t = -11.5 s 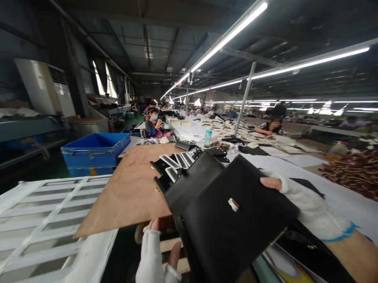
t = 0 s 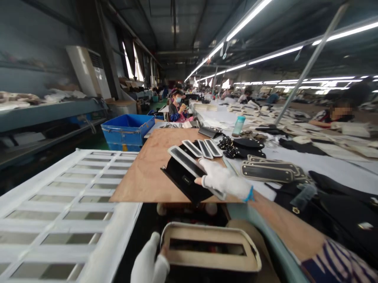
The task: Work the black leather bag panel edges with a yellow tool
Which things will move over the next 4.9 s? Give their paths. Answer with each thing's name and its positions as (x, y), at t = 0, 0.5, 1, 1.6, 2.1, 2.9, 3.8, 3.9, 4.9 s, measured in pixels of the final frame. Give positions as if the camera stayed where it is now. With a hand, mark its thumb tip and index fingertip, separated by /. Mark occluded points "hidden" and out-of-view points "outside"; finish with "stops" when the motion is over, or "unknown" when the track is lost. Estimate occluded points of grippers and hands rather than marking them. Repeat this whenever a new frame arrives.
black leather bag with cream rim: hidden (213, 260) (211, 270) (203, 270) (202, 270) (198, 278) (196, 278) (197, 278) (192, 278)
black divider insert with white-edged base: (192, 170) (193, 180) (194, 191) (203, 229) (201, 227) (201, 248) (203, 246) (204, 246) (212, 245)
right hand: (199, 181)/(199, 170) (212, 204)/(208, 177) (213, 211)/(211, 185) (232, 240)/(215, 215) (225, 244)/(209, 219) (235, 273)/(213, 254) (226, 259)/(209, 248) (225, 260)/(209, 249) (196, 260)/(183, 252)

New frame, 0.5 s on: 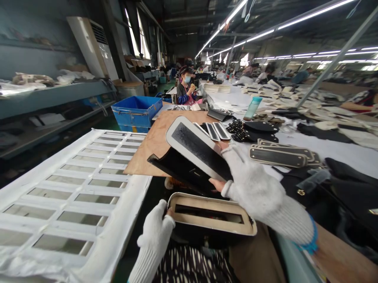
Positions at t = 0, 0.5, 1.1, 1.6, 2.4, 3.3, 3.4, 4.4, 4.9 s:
black leather bag with cream rim: (211, 222) (209, 228) (202, 228) (201, 227) (198, 232) (197, 232) (197, 232) (193, 232) (193, 233)
black divider insert with white-edged base: (198, 156) (199, 166) (204, 198) (203, 197) (201, 212) (204, 211) (204, 211) (212, 211) (213, 212)
left hand: (169, 208)/(165, 203) (168, 208)/(163, 200) (167, 210)/(164, 201) (168, 207)/(166, 202) (168, 208)/(164, 202) (165, 208)/(164, 205) (168, 208)/(165, 203) (168, 216)/(162, 202) (168, 218)/(164, 207)
right hand: (215, 176)/(213, 153) (216, 183)/(215, 161) (231, 208)/(218, 187) (224, 212)/(211, 191) (231, 233)/(212, 217) (223, 222)/(209, 213) (223, 223)/(209, 214) (197, 220)/(186, 213) (189, 223)/(182, 217)

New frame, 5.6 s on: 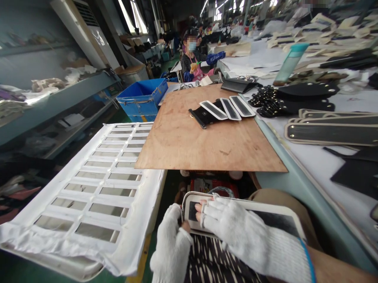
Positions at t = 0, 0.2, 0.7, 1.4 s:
left hand: (188, 223)/(187, 209) (188, 225)/(185, 210) (183, 204)/(186, 211) (194, 210)/(185, 211)
right hand: (205, 222)/(195, 220) (200, 217)/(193, 213) (204, 225)/(190, 215) (202, 220)/(192, 216)

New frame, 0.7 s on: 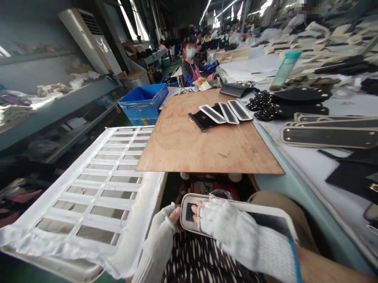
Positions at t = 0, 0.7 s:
left hand: (182, 205)/(186, 212) (192, 210)/(184, 212)

